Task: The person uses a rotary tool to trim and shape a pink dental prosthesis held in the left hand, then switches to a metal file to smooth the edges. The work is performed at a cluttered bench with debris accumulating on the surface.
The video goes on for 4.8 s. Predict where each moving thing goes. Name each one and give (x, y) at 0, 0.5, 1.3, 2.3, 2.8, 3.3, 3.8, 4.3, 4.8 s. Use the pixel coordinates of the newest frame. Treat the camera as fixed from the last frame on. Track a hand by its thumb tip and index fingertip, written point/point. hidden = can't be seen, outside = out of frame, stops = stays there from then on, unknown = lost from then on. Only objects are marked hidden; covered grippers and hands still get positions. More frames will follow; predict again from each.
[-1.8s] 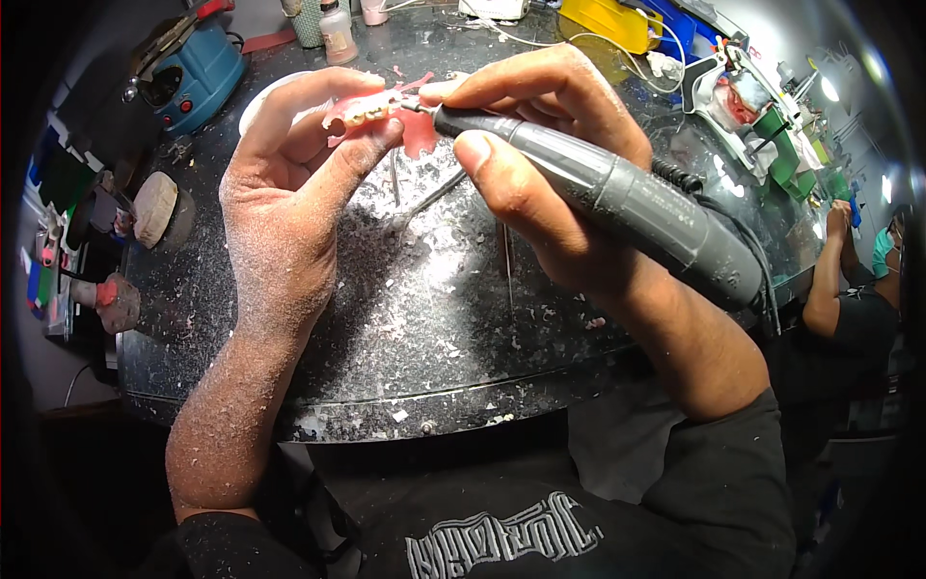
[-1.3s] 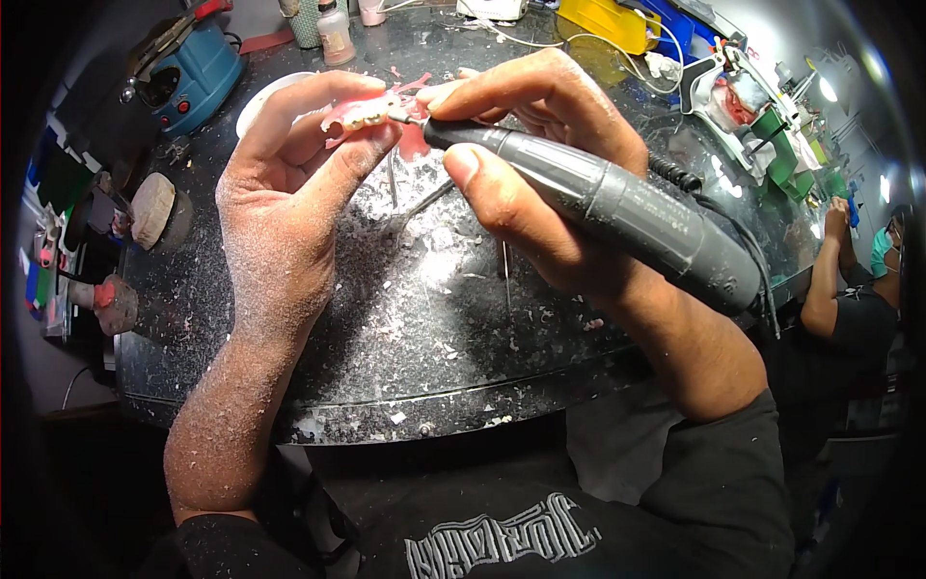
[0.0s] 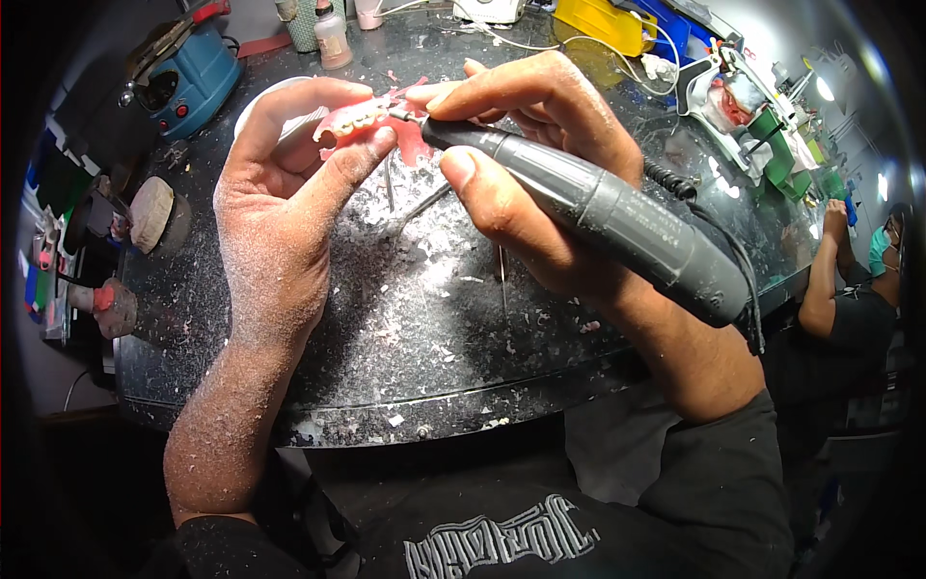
pink dental prosthesis: (375, 123) (372, 127) (374, 128) (365, 148) (362, 145) (374, 143) (397, 131) (379, 141) (371, 148)
dark gray rotary tool: (586, 201) (580, 211) (595, 205) (549, 243) (553, 237) (563, 219) (606, 145) (550, 238) (536, 249)
left hand: (374, 147)/(353, 85) (377, 149)/(346, 96) (374, 148)/(346, 95) (385, 151)/(344, 132) (379, 154)/(349, 119) (390, 165)/(370, 108) (390, 159)/(368, 104) (379, 163)/(365, 143) (376, 166)/(369, 140)
right hand: (455, 173)/(450, 103) (451, 174)/(452, 113) (458, 171)/(463, 108) (429, 192)/(422, 129) (429, 195)/(426, 132) (426, 156)/(446, 70) (461, 113)/(467, 48) (417, 200)/(430, 125) (422, 214)/(407, 152)

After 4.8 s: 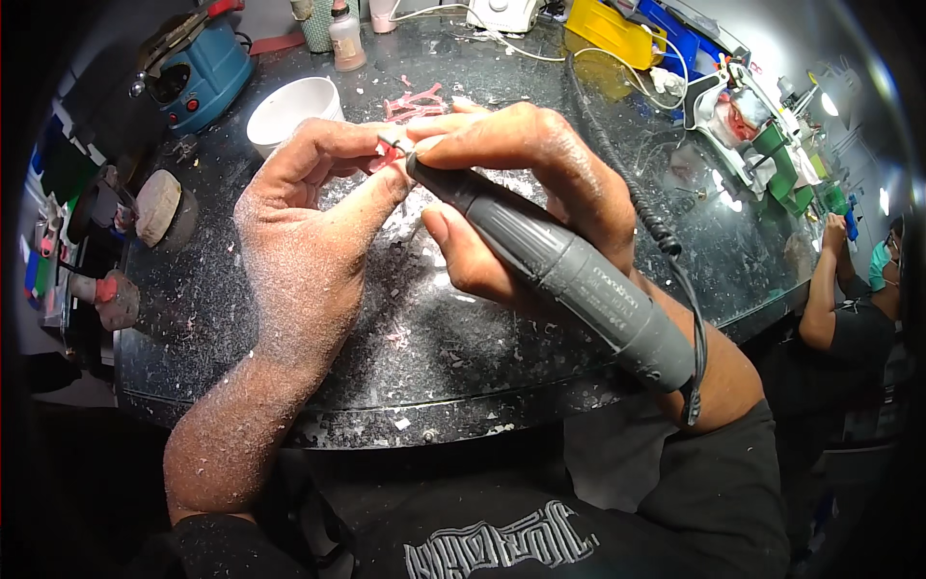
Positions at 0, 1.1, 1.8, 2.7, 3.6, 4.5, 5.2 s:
pink dental prosthesis: (391, 152) (421, 153) (398, 127) (389, 149) (389, 134) (403, 119) (401, 117)
dark gray rotary tool: (553, 258) (560, 241) (654, 194) (636, 206) (650, 189) (603, 233) (578, 243)
left hand: (394, 170)/(389, 144) (418, 184)/(402, 144) (400, 165)/(377, 97) (409, 175)/(389, 135) (377, 171)/(374, 115) (385, 154)/(389, 97) (372, 157)/(377, 105)
right hand: (441, 220)/(432, 158) (429, 204)/(457, 108) (532, 125)/(515, 51) (517, 157)/(503, 106) (538, 141)/(517, 87) (477, 201)/(479, 125) (454, 222)/(453, 151)

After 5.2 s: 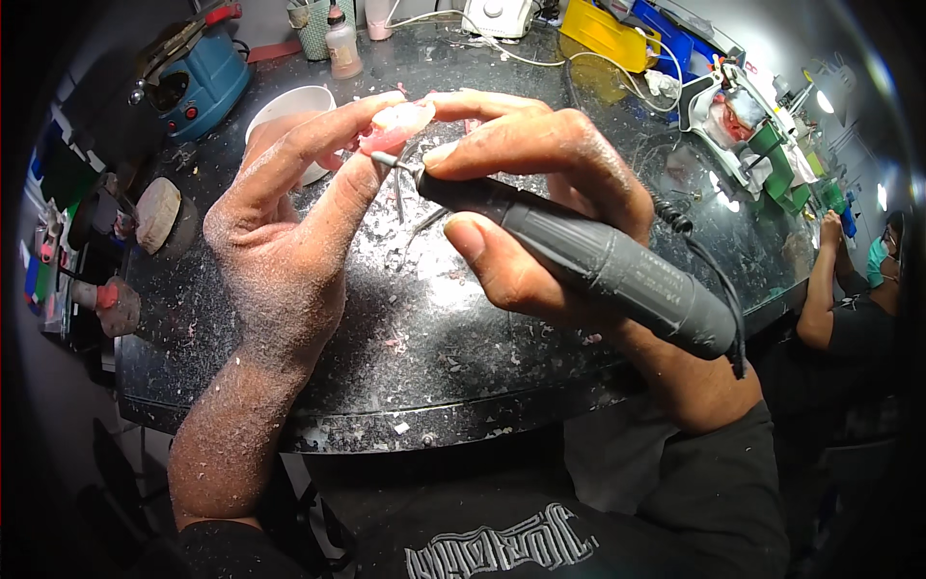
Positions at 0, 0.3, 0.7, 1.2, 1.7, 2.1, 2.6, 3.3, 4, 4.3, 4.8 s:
pink dental prosthesis: (396, 126) (406, 137) (405, 164) (393, 129) (386, 133) (389, 138) (390, 142) (388, 146) stops
dark gray rotary tool: (572, 249) (628, 217) (583, 137) (595, 136) (571, 258) (569, 255) (555, 277) (545, 280) (548, 285) (553, 280) (556, 284)
left hand: (369, 165)/(373, 114) (386, 179)/(393, 118) (400, 189)/(401, 111) (390, 169)/(382, 94) (391, 168)/(392, 122) (391, 175)/(395, 126) (393, 172)/(394, 117) (388, 172)/(388, 123) (383, 182)/(387, 119) (376, 182)/(380, 125) (387, 174)/(386, 125)
right hand: (449, 230)/(447, 160) (492, 149)/(503, 69) (489, 130)/(470, 97) (542, 79)/(486, 86) (463, 227)/(473, 154) (461, 222)/(456, 157) (444, 239)/(435, 171) (427, 254)/(419, 184) (430, 258)/(421, 190) (437, 254)/(426, 188) (436, 258)/(432, 186)

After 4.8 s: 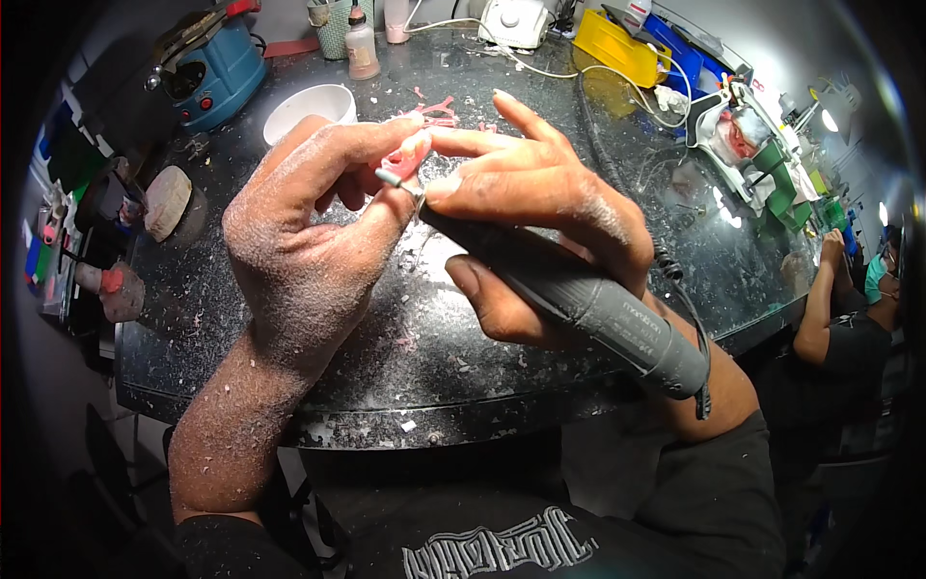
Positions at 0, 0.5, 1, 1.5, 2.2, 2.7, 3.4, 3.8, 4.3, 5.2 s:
pink dental prosthesis: (407, 153) (426, 129) (428, 133) (427, 131) (426, 134) (424, 131) (433, 129) stops
dark gray rotary tool: (567, 288) (585, 270) (585, 277) (583, 280) (584, 279) (579, 279) (590, 276) (591, 277) (591, 281) (584, 283)
left hand: (405, 177)/(408, 129) (416, 157)/(425, 100) (414, 166)/(415, 124) (412, 167)/(416, 126) (414, 163)/(417, 126) (412, 162)/(419, 130) (406, 158)/(415, 147) (406, 156)/(414, 152) (403, 148)/(411, 149) (409, 151)/(416, 156)
right hand: (451, 259)/(457, 191) (472, 227)/(499, 148) (480, 230)/(491, 154) (479, 228)/(487, 154) (474, 233)/(485, 154) (471, 235)/(481, 155) (475, 232)/(491, 152) (468, 238)/(489, 172) (466, 231)/(486, 170) (481, 227)/(479, 159)

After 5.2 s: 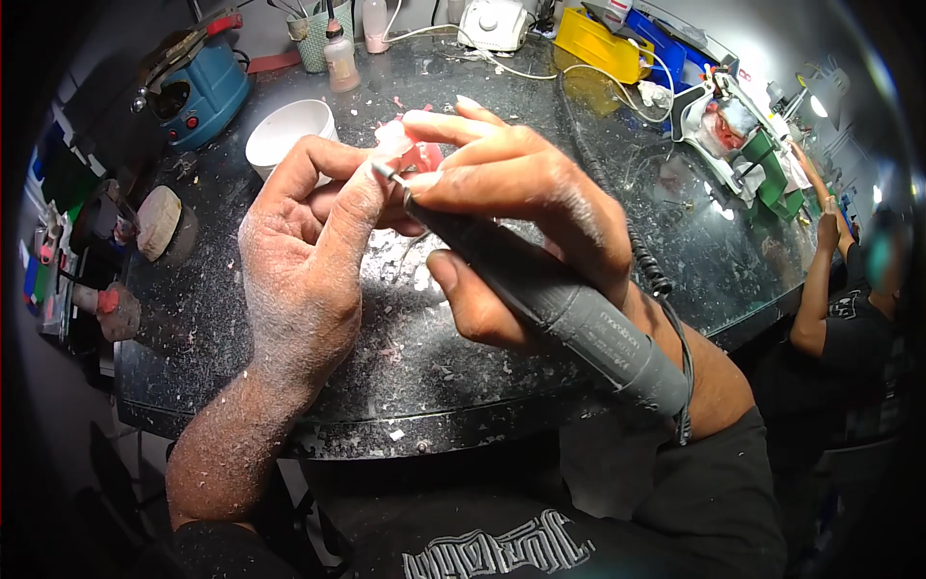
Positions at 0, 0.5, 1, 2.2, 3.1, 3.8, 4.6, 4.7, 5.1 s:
dark gray rotary tool: (551, 294) (563, 278) (555, 276) (557, 279) (575, 274) (577, 269) (565, 279) (563, 277) (571, 273)
left hand: (373, 170)/(383, 174) (361, 152)/(386, 167) (387, 158)/(418, 169) (387, 172)/(416, 175) (394, 172)/(417, 166) (388, 176)/(408, 155) (379, 178)/(394, 161) (380, 176)/(395, 162) (385, 178)/(405, 166)
right hand: (449, 241)/(435, 177) (448, 227)/(454, 162) (447, 231)/(449, 157) (441, 245)/(436, 177) (463, 225)/(452, 162) (457, 232)/(445, 159) (451, 246)/(430, 184) (458, 240)/(432, 180) (464, 229)/(444, 168)

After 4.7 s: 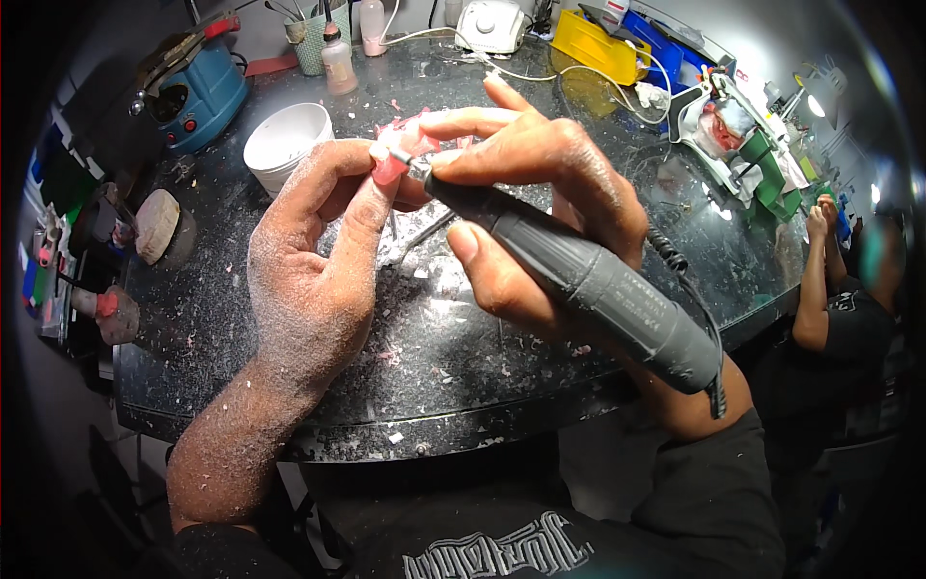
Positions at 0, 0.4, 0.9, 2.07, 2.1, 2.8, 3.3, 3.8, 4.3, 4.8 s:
pink dental prosthesis: (399, 149) (403, 147) (404, 148) (394, 147) (395, 147) (399, 143) (416, 149) (433, 142) (406, 180) (404, 211)
dark gray rotary tool: (576, 271) (585, 266) (595, 262) (602, 265) (602, 264) (608, 257) (592, 206) (573, 254) (595, 230) (581, 273)
left hand: (390, 172)/(404, 160) (396, 174)/(414, 163) (389, 179)/(401, 151) (365, 163)/(378, 138) (366, 163)/(379, 137) (369, 167)/(381, 147) (379, 181)/(393, 139) (412, 204)/(386, 131) (328, 160)/(394, 121) (330, 176)/(403, 124)
right hand: (469, 236)/(445, 174) (476, 225)/(459, 161) (484, 215)/(476, 152) (486, 226)/(476, 162) (483, 227)/(473, 163) (472, 228)/(473, 155) (451, 182)/(476, 98) (458, 183)/(479, 144) (456, 193)/(481, 100) (459, 242)/(491, 169)

